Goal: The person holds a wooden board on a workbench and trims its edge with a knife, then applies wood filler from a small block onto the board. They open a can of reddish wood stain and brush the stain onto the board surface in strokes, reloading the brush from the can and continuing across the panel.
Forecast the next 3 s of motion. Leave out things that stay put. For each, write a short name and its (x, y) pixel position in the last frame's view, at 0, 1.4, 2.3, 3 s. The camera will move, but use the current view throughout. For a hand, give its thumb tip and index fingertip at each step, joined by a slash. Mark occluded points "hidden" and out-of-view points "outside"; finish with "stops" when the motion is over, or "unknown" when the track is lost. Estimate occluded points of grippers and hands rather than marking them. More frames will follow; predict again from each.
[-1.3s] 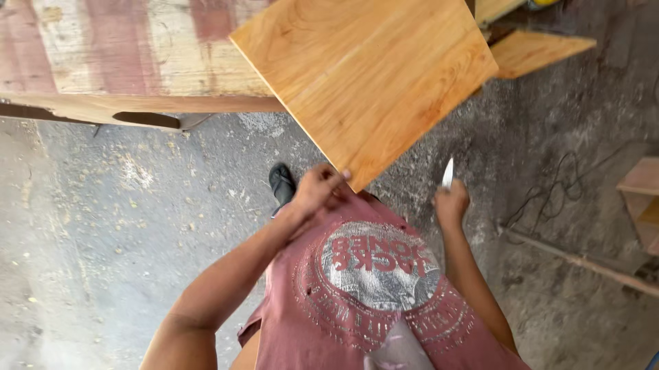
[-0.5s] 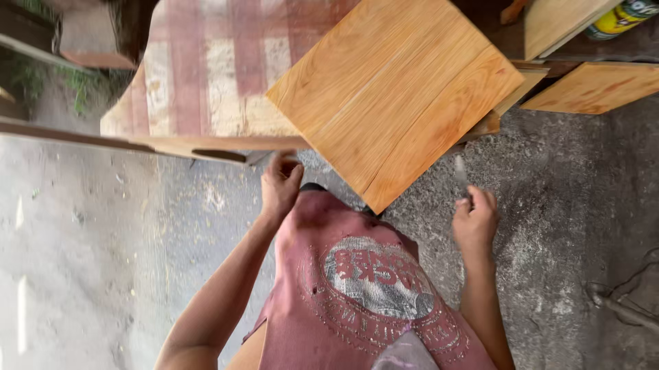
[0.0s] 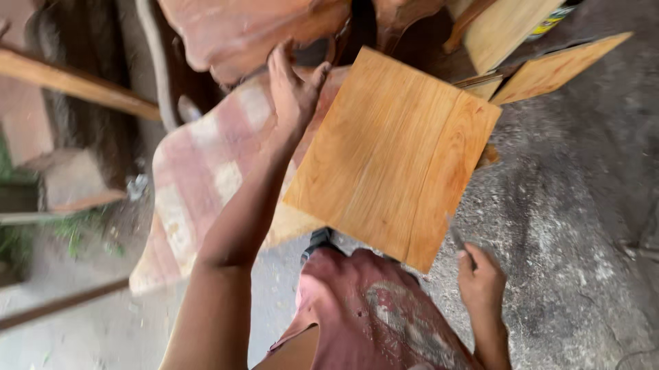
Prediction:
small knife: (459, 242) hidden hidden (407, 218)
small wood block with filler: hidden hidden (473, 115) (381, 186)
left hand: (323, 64)/(289, 37) (364, 203)/(346, 160) (363, 210)/(332, 174) (358, 217)/(339, 168)
right hand: (462, 251)/(466, 244) (523, 24)/(533, 24) (531, 130)/(542, 132) (413, 231)/(412, 227)

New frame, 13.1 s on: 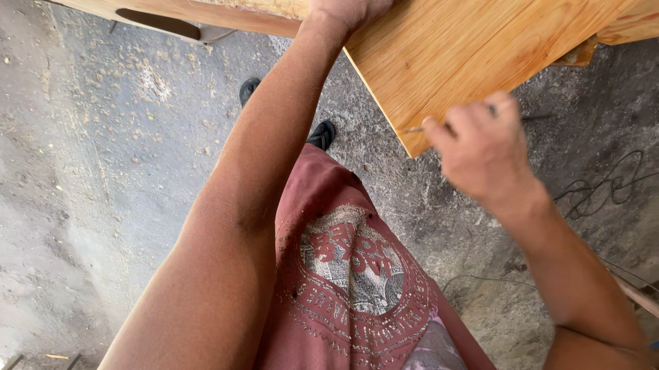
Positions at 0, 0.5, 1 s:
small knife: (438, 126) (437, 125) (467, 113)
right hand: (435, 135)/(429, 130) (441, 122)/(428, 120) (479, 120)/(470, 108)

